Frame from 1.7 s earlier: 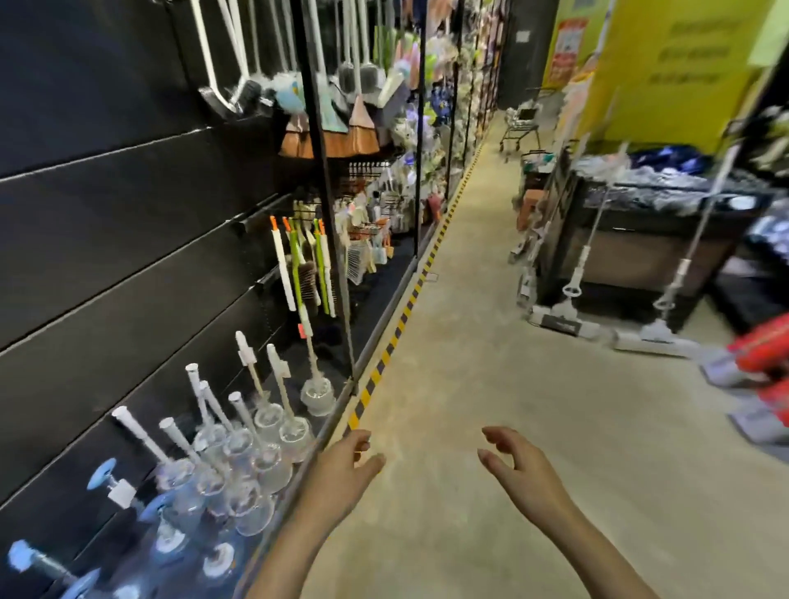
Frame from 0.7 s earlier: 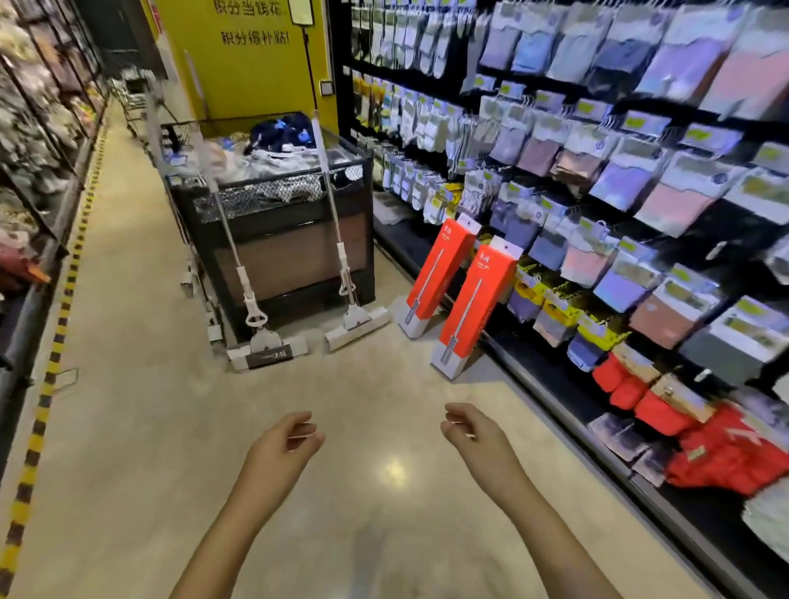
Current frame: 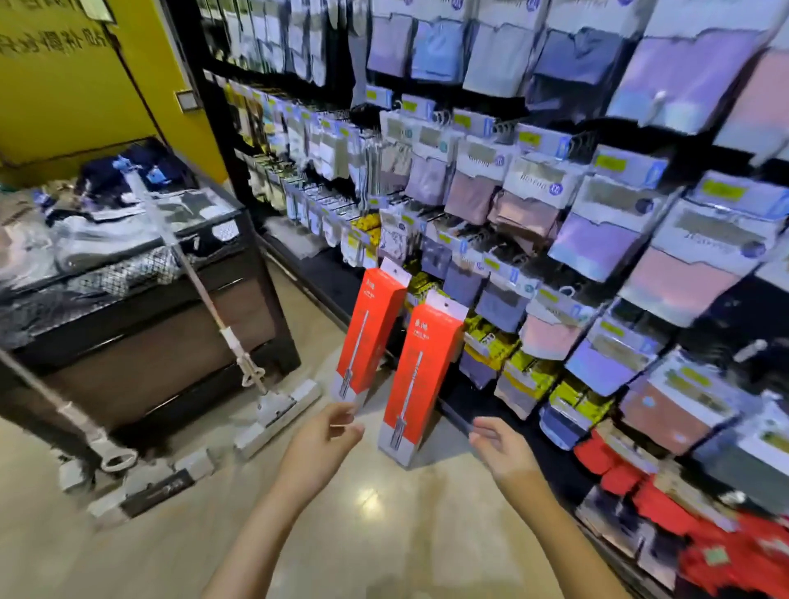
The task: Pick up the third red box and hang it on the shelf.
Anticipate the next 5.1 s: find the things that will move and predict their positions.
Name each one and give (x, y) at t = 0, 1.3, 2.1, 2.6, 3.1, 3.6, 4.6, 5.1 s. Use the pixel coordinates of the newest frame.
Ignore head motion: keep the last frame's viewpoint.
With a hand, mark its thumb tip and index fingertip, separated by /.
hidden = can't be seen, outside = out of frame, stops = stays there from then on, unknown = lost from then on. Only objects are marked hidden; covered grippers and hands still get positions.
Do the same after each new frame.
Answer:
red LAHG mop box: (419, 380) (427, 370) (426, 379) (420, 385) (422, 389) (439, 385) outside hidden
left hand: (360, 424)/(357, 406) (415, 303)/(413, 296) (416, 326)/(423, 306) (407, 334)/(413, 315) (398, 328)/(417, 311) (403, 298)/(441, 276) outside unknown
right hand: (471, 440)/(472, 426) (442, 320)/(459, 318) (432, 329)/(451, 315) (424, 340)/(444, 330) (415, 348)/(443, 338) (413, 336)/(463, 325) outside unknown

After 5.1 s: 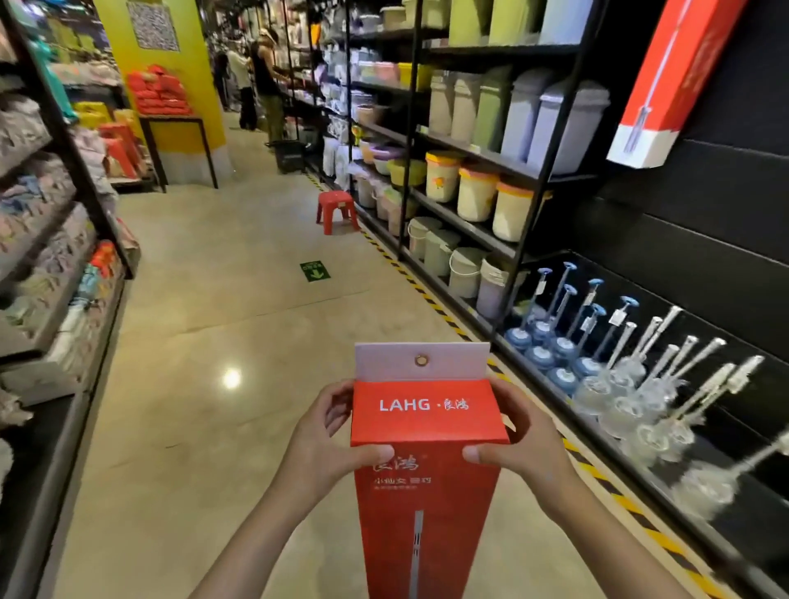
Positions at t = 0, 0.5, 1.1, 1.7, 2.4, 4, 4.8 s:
red LAHG mop box: (423, 492) (456, 302) (513, 203) (545, 152) (611, 97) outside outside
left hand: (393, 462)/(365, 381) (449, 273)/(442, 243) (508, 180)/(503, 163) (544, 133)/(548, 123) (609, 71)/(616, 66) outside outside
right hand: (461, 458)/(471, 379) (486, 289)/(512, 261) (535, 193)/(553, 174) (564, 139)/(584, 129) (635, 75)/(653, 66) outside outside

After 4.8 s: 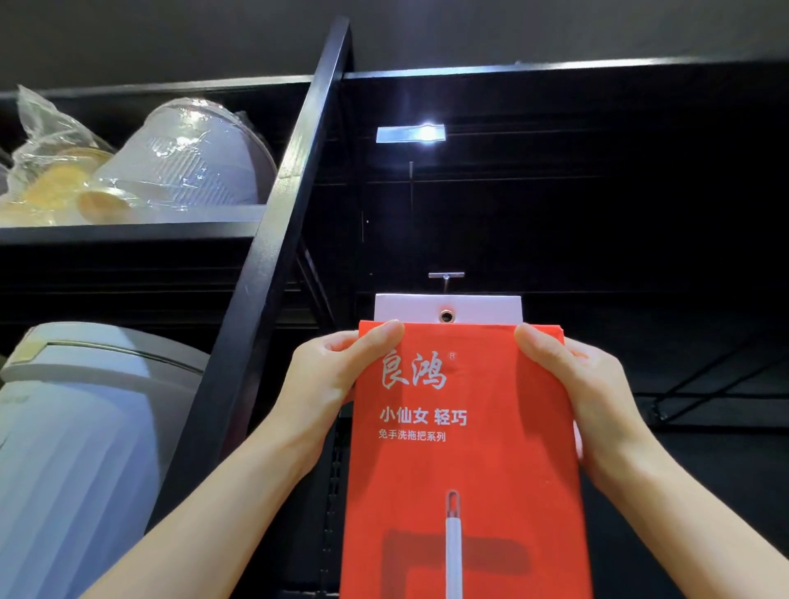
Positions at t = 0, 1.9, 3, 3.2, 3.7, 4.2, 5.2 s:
red LAHG mop box: (462, 475) (453, 494) (452, 518) (453, 524) (448, 573) outside outside
left hand: (404, 331)/(411, 353) (408, 353)/(413, 379) (411, 378)/(414, 404) (413, 378)/(416, 407) (408, 424)/(414, 432) outside outside
right hand: (518, 339)/(493, 351) (489, 349)/(472, 390) (487, 379)/(469, 412) (488, 380)/(470, 412) (493, 452)/(471, 436) outside outside

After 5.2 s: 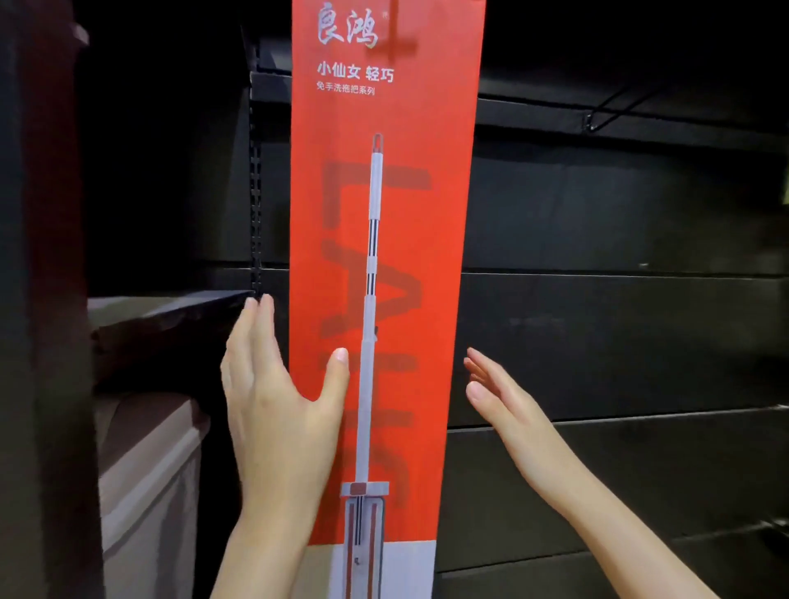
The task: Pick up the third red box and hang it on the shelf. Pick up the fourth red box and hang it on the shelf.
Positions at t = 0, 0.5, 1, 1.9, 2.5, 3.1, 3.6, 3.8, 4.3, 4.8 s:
left hand: (338, 346)/(266, 292) outside unknown
right hand: (465, 384)/(466, 339) outside unknown

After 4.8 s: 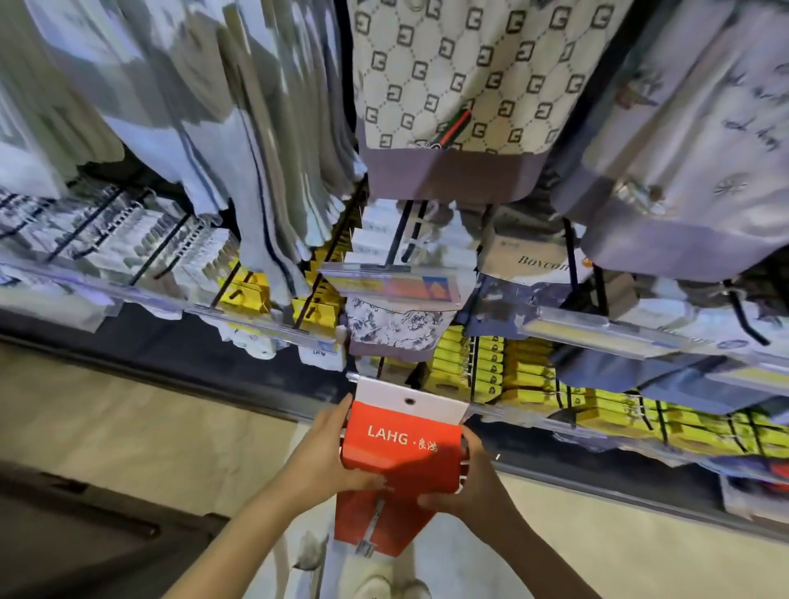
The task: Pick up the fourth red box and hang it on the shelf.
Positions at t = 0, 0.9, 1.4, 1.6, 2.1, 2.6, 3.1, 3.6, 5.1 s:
red LAHG mop box: (394, 474) (436, 506) outside outside hidden hidden hidden hidden hidden
left hand: (387, 484)/(373, 394) (437, 575)/(433, 463) unknown
right hand: (412, 501)/(439, 434) (490, 598)/(527, 512) unknown

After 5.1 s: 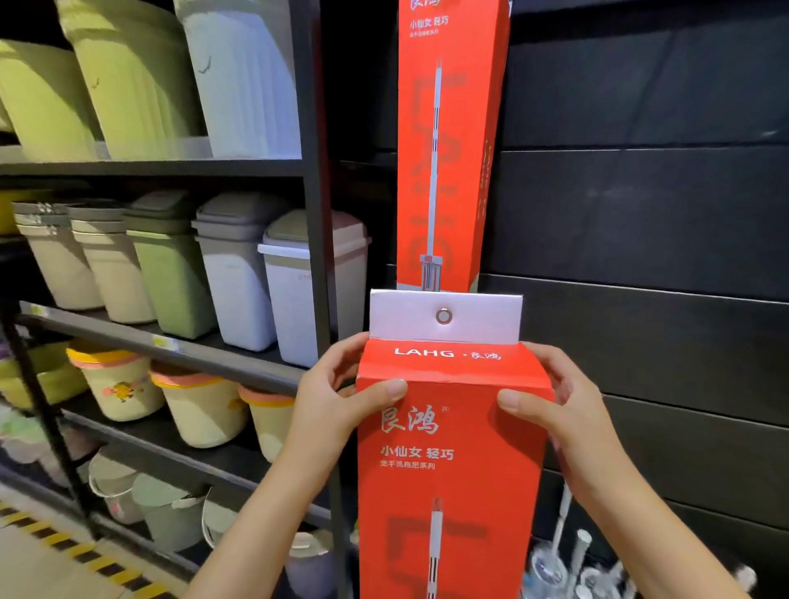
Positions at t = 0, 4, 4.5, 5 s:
red LAHG mop box: (449, 469) outside (440, 14) (436, 46)
left hand: (403, 392)/(382, 338) outside outside outside

